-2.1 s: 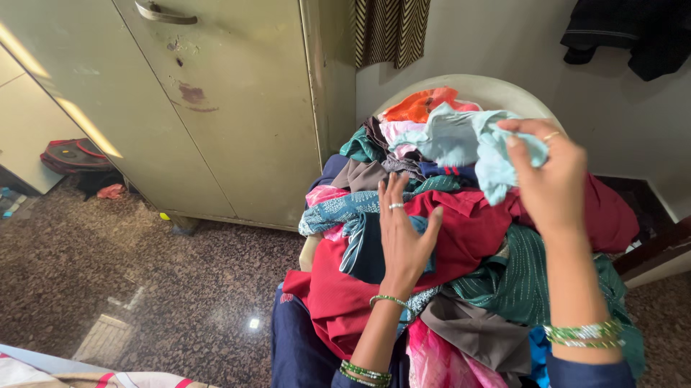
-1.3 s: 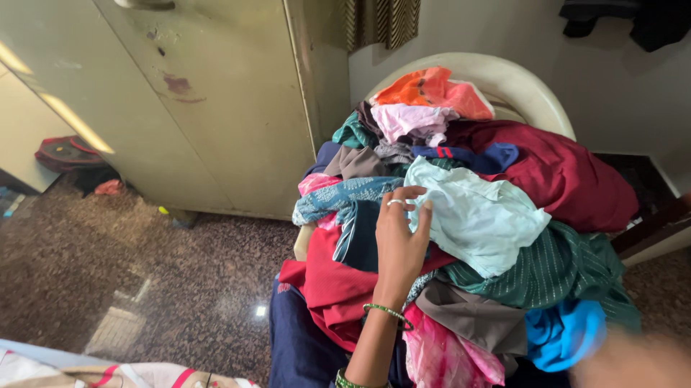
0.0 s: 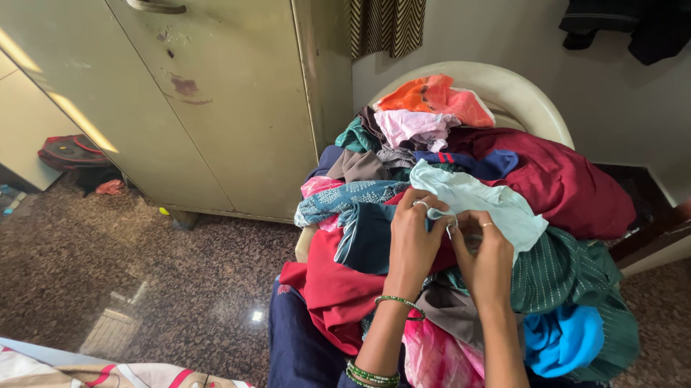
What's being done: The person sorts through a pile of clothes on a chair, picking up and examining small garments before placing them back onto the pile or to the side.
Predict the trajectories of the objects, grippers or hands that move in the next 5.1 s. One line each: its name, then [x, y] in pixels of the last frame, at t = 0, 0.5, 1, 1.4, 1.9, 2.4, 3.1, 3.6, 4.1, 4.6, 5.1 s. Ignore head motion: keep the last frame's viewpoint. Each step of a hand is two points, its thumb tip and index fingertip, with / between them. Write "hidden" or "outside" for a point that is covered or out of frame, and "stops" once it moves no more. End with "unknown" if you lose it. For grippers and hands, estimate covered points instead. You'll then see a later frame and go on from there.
light blue printed underwear: [475, 205] [464, 202] [487, 222] [491, 220] [520, 272] [481, 224] [471, 213] [478, 239] [450, 237] [439, 257] [455, 235]
left hand: [449, 219]/[443, 208] [451, 176]/[448, 166] [468, 211]/[458, 195] [467, 202]/[481, 202] [452, 212]/[462, 218] [423, 198]/[470, 188] [426, 193]/[448, 187] [402, 204]/[437, 202] [388, 198]/[437, 204] [387, 208]/[431, 211] [441, 217]/[447, 208]
right hand: [452, 226]/[461, 219] [461, 207]/[472, 191] [524, 217]/[533, 220] [523, 224]/[531, 225] [503, 232]/[484, 226] [548, 214]/[536, 213] [543, 229]/[556, 242] [592, 235]/[598, 220] [526, 225]/[511, 230] [472, 247]/[476, 238] [516, 236]/[522, 230]

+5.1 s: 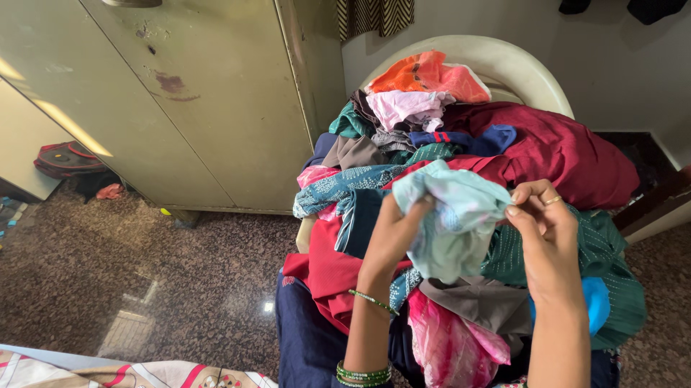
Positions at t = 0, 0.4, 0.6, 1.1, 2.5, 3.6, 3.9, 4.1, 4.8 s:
light blue printed underwear: [448, 213] [451, 219] [444, 219] [441, 225] [469, 208] [496, 223] [501, 228] [507, 241] [495, 273]
left hand: [433, 197]/[439, 187] [402, 188]/[420, 180] [403, 186]/[419, 178] [400, 178]/[418, 176] [398, 172]/[448, 171] [453, 201]/[447, 189] [441, 213]/[442, 188] [423, 244]/[437, 231] [448, 293]/[510, 258]
right hand: [510, 210]/[515, 204] [504, 208]/[496, 195] [492, 208]/[497, 200] [496, 209]/[498, 200] [472, 266]/[465, 233] [547, 222]/[523, 216] [568, 223]/[549, 218] [582, 221]/[570, 220] [541, 213]/[574, 216]

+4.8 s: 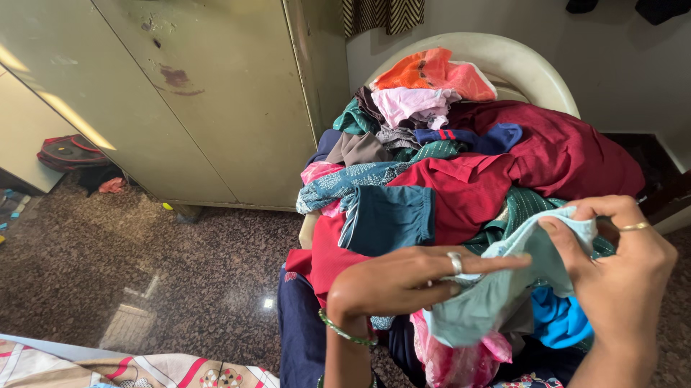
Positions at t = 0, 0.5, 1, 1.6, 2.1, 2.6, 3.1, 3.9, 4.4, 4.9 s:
light blue printed underwear: [502, 275] [499, 218] [507, 204] [471, 211] [492, 193] [422, 209] [442, 264] [465, 240] [385, 221] [391, 214]
left hand: [454, 294]/[518, 260] [464, 213]/[479, 187] [468, 218]/[474, 163] [412, 222]/[425, 159] [442, 219]/[436, 148] [385, 216]/[382, 165] [445, 270]/[439, 188] [411, 243]/[413, 216] [343, 186]/[324, 174] [428, 229]/[428, 196]
right hand: [548, 215]/[583, 219] [514, 230]/[552, 209] [504, 242]/[563, 192] [493, 262]/[502, 194] [542, 224]/[496, 178] [487, 228]/[516, 184] [464, 256]/[482, 198] [525, 221]/[551, 195] [428, 211]/[445, 210] [427, 213]/[441, 213]

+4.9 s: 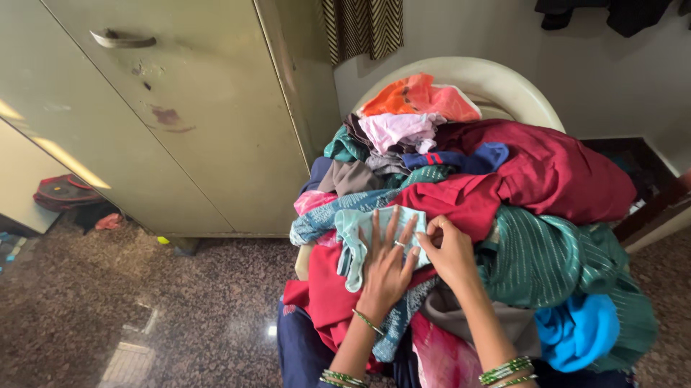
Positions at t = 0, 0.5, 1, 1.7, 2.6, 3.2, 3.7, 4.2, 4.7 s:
light pink printed underwear: [398, 129] [388, 128] [411, 85] [494, 226] [501, 247] [509, 242] [501, 230] [484, 238] [539, 253]
left hand: [418, 249]/[416, 215] [411, 240]/[408, 208] [384, 197]/[380, 181] [467, 211]/[475, 211] [466, 233]/[441, 192] [471, 205]/[457, 196] [440, 213]/[432, 201] [408, 205]/[439, 204] [428, 205]/[476, 222]
right hand: [417, 232]/[431, 231] [401, 148]/[397, 149] [450, 71]/[448, 65] [503, 224]/[502, 211] [524, 229]/[536, 221] [547, 245]/[561, 229] [556, 233]/[564, 222] [541, 237]/[512, 229] [636, 242]/[615, 230]

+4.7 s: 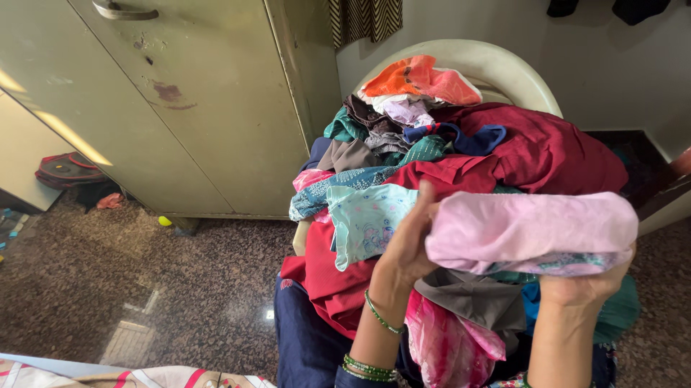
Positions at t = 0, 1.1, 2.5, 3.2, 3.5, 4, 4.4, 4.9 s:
light pink printed underwear: [529, 232] [484, 239] [471, 206] [470, 205] [469, 185] [443, 238] [442, 231] [438, 218]
left hand: [424, 187]/[471, 204] [381, 196]/[427, 196] [397, 185]/[395, 168] [402, 182]/[399, 161] [367, 211]/[419, 193] [394, 194]/[419, 184] [416, 202]/[422, 189] [372, 184]/[388, 177]
right hand: [628, 227]/[608, 214] [544, 205]/[523, 195] [566, 187]/[555, 192] [574, 187]/[566, 194] [628, 210]/[600, 205] [565, 213]/[535, 228] [470, 222]/[480, 196] [535, 192]/[532, 188]

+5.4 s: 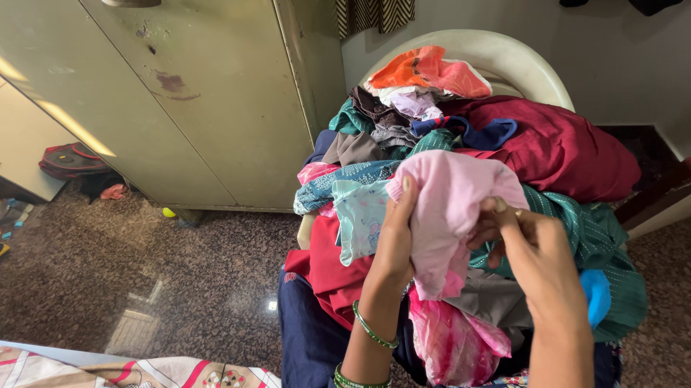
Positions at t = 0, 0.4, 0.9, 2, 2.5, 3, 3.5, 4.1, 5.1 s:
light pink printed underwear: [451, 210] [456, 213] [481, 222] [476, 283] [517, 276] [503, 234] [506, 241] [517, 240] [489, 246]
left hand: [407, 181]/[426, 168] [404, 178]/[420, 192] [421, 191]/[432, 210] [471, 221]/[472, 232] [449, 206]/[440, 203] [435, 193]/[420, 190] [434, 209]/[451, 200] [451, 251]/[452, 247] [448, 247]/[481, 196]
right hand: [498, 210]/[477, 221] [559, 196]/[538, 183] [595, 188]/[583, 183] [500, 241]/[490, 242] [554, 251]/[562, 255] [558, 228]/[583, 218] [567, 224]/[570, 212] [562, 214]/[568, 207] [482, 266]/[509, 173]

